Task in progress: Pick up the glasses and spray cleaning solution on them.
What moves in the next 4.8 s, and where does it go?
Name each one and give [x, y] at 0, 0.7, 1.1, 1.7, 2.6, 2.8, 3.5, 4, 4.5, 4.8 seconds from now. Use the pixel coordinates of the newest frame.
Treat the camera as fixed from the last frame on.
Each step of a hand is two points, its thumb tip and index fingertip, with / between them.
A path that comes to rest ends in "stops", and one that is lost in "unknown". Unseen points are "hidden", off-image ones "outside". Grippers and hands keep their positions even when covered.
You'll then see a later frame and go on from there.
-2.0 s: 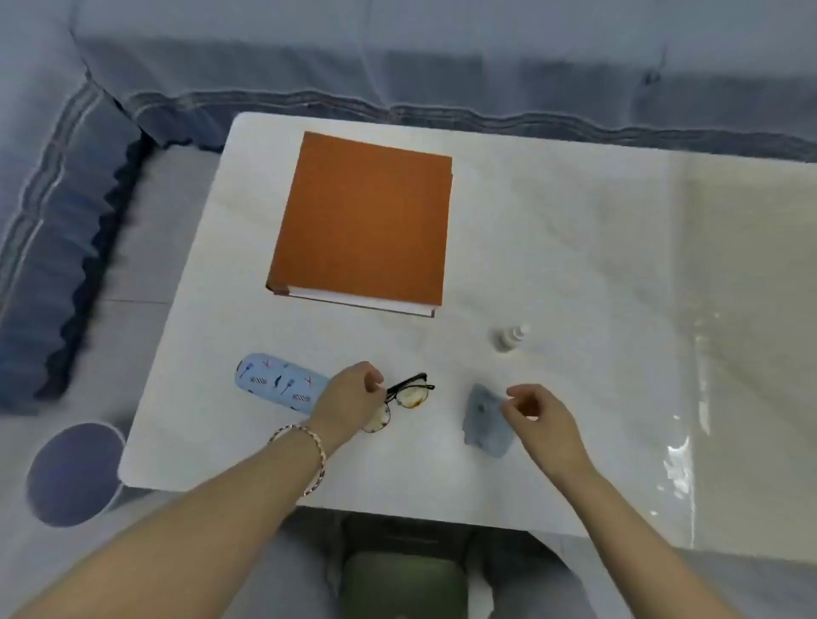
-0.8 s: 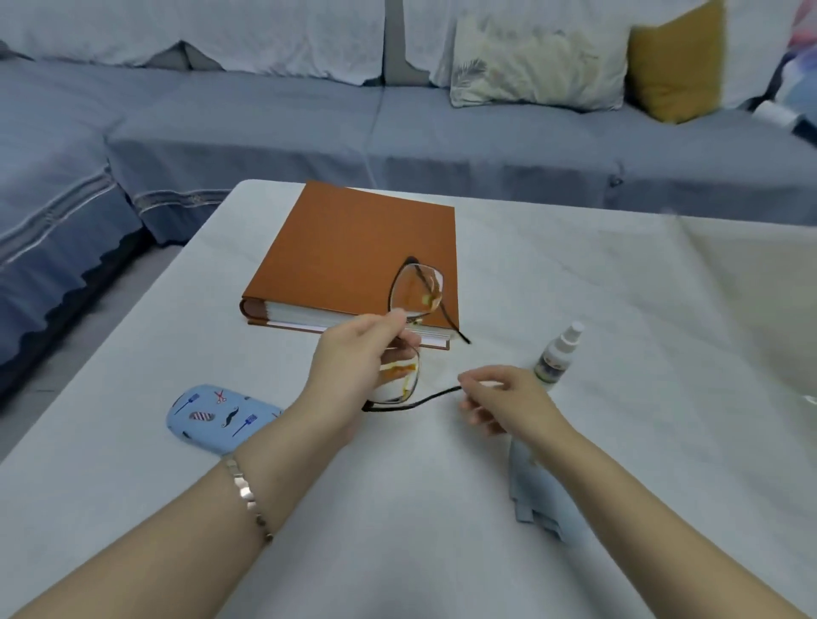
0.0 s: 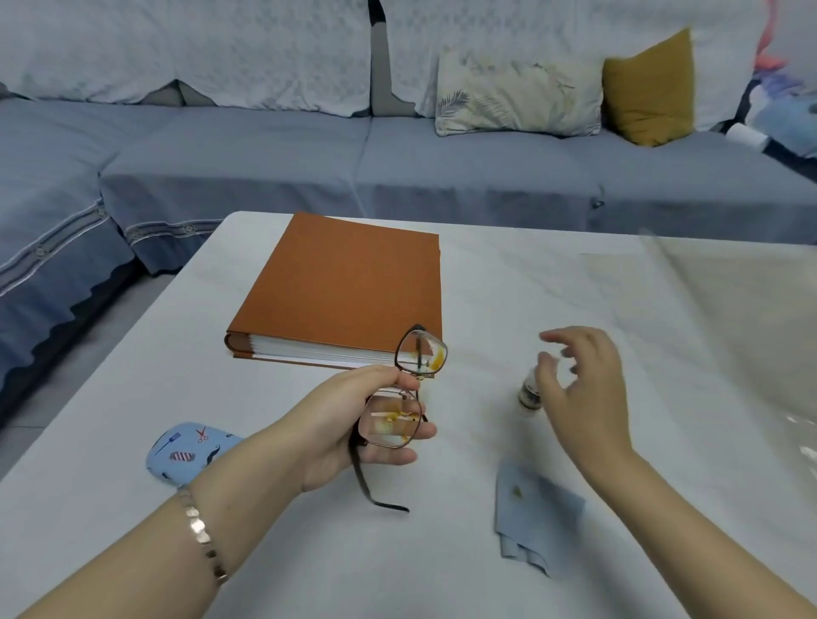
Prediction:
black-framed eyeglasses: [407, 383] [396, 371] [412, 378] [444, 394] [466, 380] [464, 378] [479, 421] [530, 430] [530, 482] [530, 466]
small white spray bottle: [534, 388] [555, 414] [567, 420] [515, 374] [515, 413] [511, 416] [530, 389] [584, 403] [625, 412] [625, 449]
left hand: [406, 372]/[422, 386] [383, 366]/[411, 373] [389, 365]/[412, 374] [420, 383]/[448, 393] [431, 357]/[465, 384] [430, 354]/[469, 383] [454, 393]/[482, 421] [460, 434]/[468, 450] [463, 481]/[450, 492] [452, 461]/[459, 471]
right hand: [540, 356]/[536, 336] [543, 397]/[516, 329] [528, 421]/[507, 335] [511, 380]/[469, 335] [504, 423]/[453, 366] [498, 430]/[450, 375] [497, 453]/[474, 360] [551, 455]/[545, 408] [567, 380]/[559, 354] [571, 406]/[554, 372]

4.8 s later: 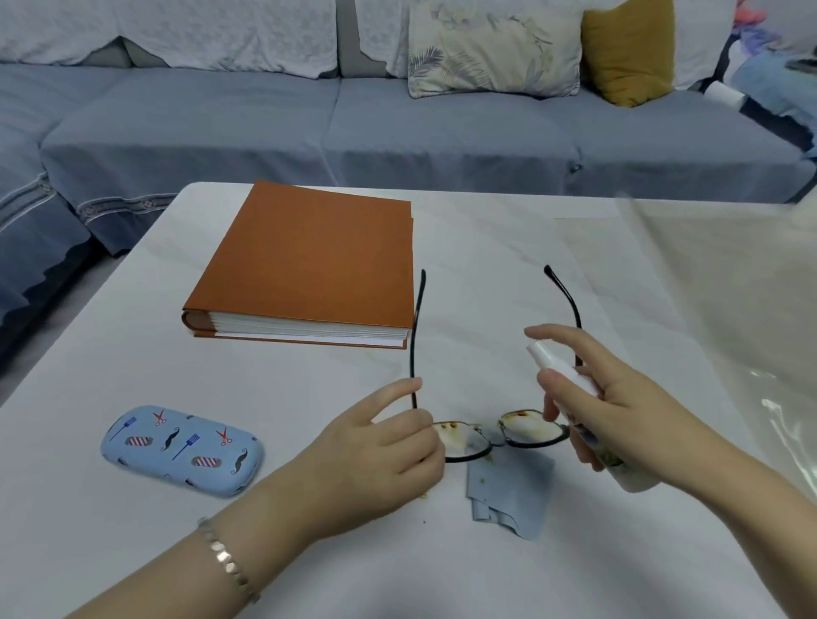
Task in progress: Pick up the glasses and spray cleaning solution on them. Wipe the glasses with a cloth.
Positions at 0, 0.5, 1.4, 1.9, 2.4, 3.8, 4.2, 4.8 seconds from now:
black-framed eyeglasses: [494, 433] [467, 409] [438, 368] [427, 358] [438, 375] [375, 388] [377, 357] [388, 369]
small white spray bottle: [587, 411] [542, 413] [592, 382] [522, 370] [515, 347] stops
light blue cleaning cloth: [509, 488] [509, 488] [509, 488] [509, 488] [509, 488] [494, 418] [476, 419] [513, 377]
left hand: [417, 432]/[424, 441] [387, 408]/[394, 418] [388, 399]/[385, 398] [375, 383]/[391, 391] [381, 408]/[385, 421] [383, 368]/[390, 391] [431, 384]/[412, 361] [388, 353]/[396, 377]
right hand: [534, 371]/[517, 336] [532, 425]/[497, 381] [565, 372]/[570, 315] [503, 375]/[518, 343] [438, 388]/[449, 289] [486, 400]/[495, 402] [422, 388]/[404, 358] [502, 344]/[484, 349]

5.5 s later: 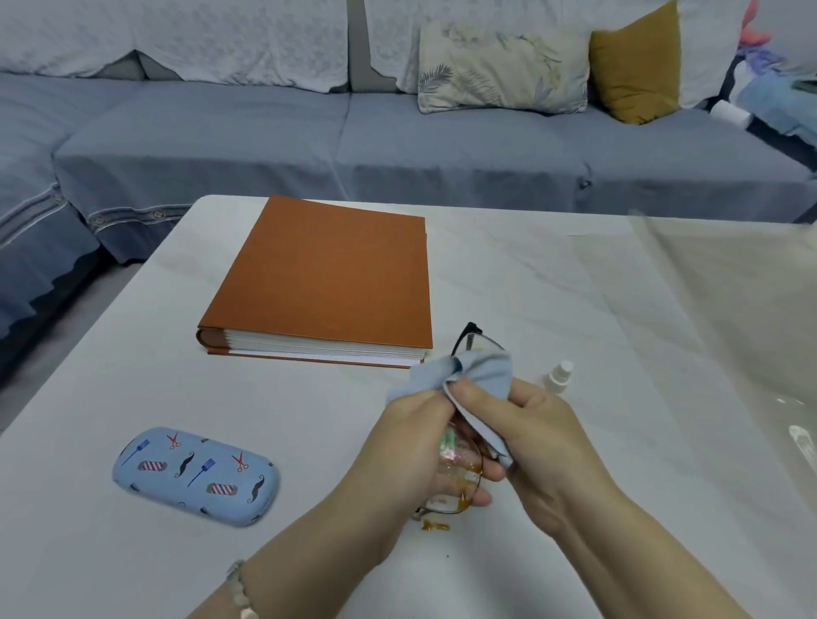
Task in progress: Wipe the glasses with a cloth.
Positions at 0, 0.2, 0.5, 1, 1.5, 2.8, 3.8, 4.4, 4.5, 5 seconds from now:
black-framed eyeglasses: [462, 431] [450, 436] [453, 415] [458, 497] [458, 429] [436, 426] [440, 498] [440, 482] [437, 481] [431, 448]
light blue cleaning cloth: [466, 389] [470, 380] [476, 371] [475, 418] [476, 400] [535, 415] [497, 472] [488, 453] [484, 458] [485, 403]
left hand: [475, 382]/[513, 419] [468, 390]/[496, 424] [452, 407]/[469, 440] [484, 427]/[498, 475] [461, 420]/[481, 454] [422, 423]/[431, 461] [462, 462]/[462, 518] [451, 456]/[442, 508] [449, 455]/[441, 506] [428, 435]/[425, 480]
right hand: [449, 382]/[458, 408] [445, 353]/[456, 390] [477, 336]/[457, 377] [461, 400]/[443, 398] [466, 393]/[461, 434] [543, 366]/[534, 375] [448, 487]/[451, 477] [429, 447]/[471, 459] [428, 469]/[454, 469] [467, 355]/[459, 372]

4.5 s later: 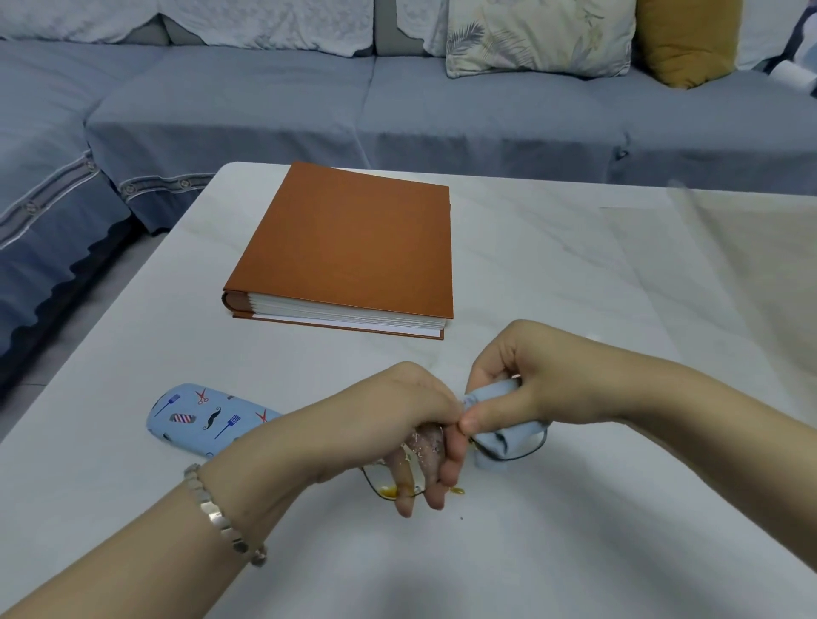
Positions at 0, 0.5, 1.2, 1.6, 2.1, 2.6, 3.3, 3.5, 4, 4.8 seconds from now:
black-framed eyeglasses: [456, 440] [450, 409] [453, 416] [454, 421] [465, 404] [464, 390] [463, 395] [460, 394] [464, 382] [429, 349]
light blue cleaning cloth: [504, 421] [507, 367] [480, 386] [490, 385] [501, 378] [498, 381] [494, 384] [492, 388] [523, 393] [486, 434]
left hand: [468, 416]/[459, 464] [447, 397]/[444, 439] [455, 411]/[456, 451] [454, 401]/[459, 444] [474, 387]/[470, 434] [466, 369]/[468, 404] [465, 372]/[468, 408] [462, 373]/[467, 408] [462, 367]/[474, 406] [431, 336]/[467, 337]
right hand: [447, 429]/[473, 431] [490, 321]/[482, 336] [476, 357]/[451, 372] [487, 340]/[480, 383] [510, 362]/[476, 365] [485, 378]/[474, 393] [472, 393]/[477, 403] [484, 397]/[489, 420] [557, 362]/[503, 377] [494, 366]/[456, 427]

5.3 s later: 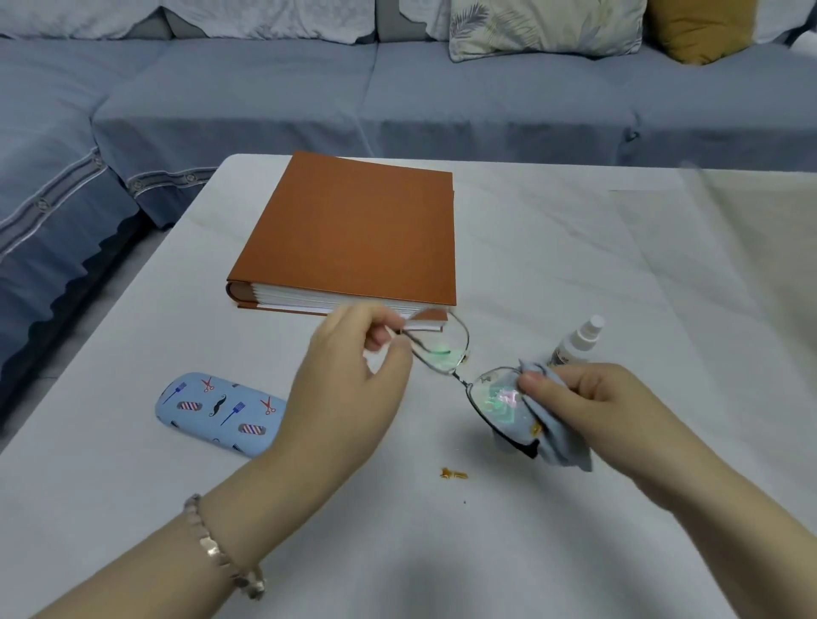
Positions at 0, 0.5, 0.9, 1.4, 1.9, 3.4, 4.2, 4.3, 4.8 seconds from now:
black-framed eyeglasses: [461, 375] [464, 418] [441, 399] [459, 426] [455, 426] [446, 453] [432, 360] [429, 358] [431, 339]
light blue cleaning cloth: [546, 419] [519, 363] [528, 355] [492, 381] [494, 386] [521, 437] [495, 415] [492, 412] [461, 411]
left hand: [406, 325]/[419, 322] [487, 438]/[474, 448] [481, 402]/[481, 413] [486, 423]/[499, 442] [479, 424]/[481, 445] [451, 476]/[447, 487] [420, 325]/[487, 354] [419, 326]/[488, 357] [433, 313]/[492, 343]
right hand: [507, 365]/[529, 411] [502, 323]/[526, 371] [559, 327]/[517, 357] [461, 373]/[514, 342] [466, 370]/[498, 334] [509, 452]/[491, 445] [497, 376]/[467, 426] [499, 374]/[453, 418] [441, 395]/[414, 413]

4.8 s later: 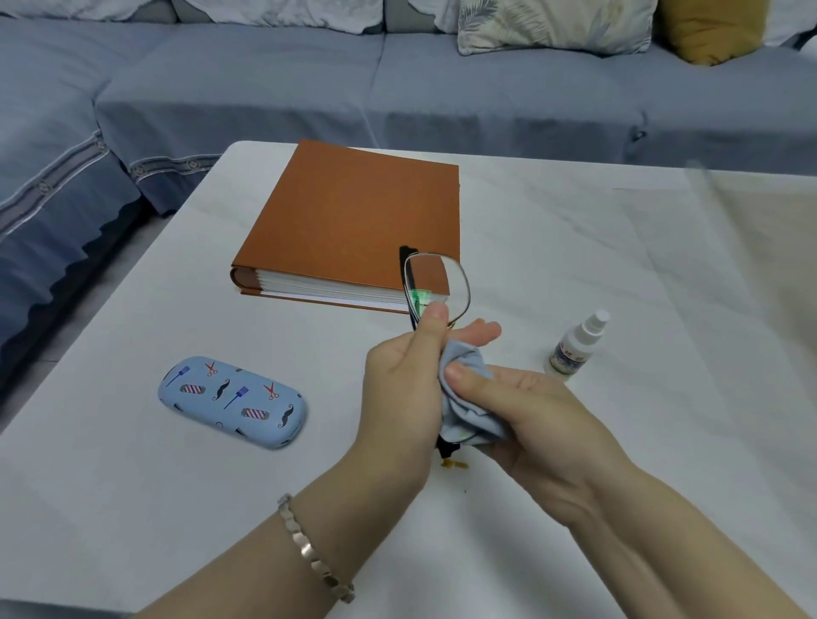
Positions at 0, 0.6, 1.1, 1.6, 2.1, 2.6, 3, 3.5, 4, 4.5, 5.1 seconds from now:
black-framed eyeglasses: [439, 325] [432, 335] [427, 328] [409, 327] [432, 352] [421, 328] [417, 322] [420, 312] [439, 322] [456, 325] [453, 320]
light blue cleaning cloth: [470, 396] [473, 415] [462, 399] [553, 396] [535, 395] [559, 336] [575, 352] [452, 397] [463, 405] [489, 400] [479, 424]
left hand: [442, 300]/[500, 331] [409, 304]/[496, 338] [408, 298]/[475, 323] [385, 295]/[451, 334] [414, 316]/[478, 356] [398, 298]/[460, 322] [390, 297]/[463, 319] [421, 289]/[493, 309] [425, 293]/[497, 308] [444, 305]/[518, 324] [432, 286]/[497, 313]
right hand: [450, 379]/[422, 398] [469, 393]/[421, 401] [436, 371]/[420, 401] [563, 346]/[551, 399] [583, 298]/[476, 359] [597, 345]/[575, 306] [580, 314]/[549, 327] [432, 365]/[433, 368] [428, 365]/[425, 383] [453, 346]/[437, 371] [443, 398]/[444, 427]

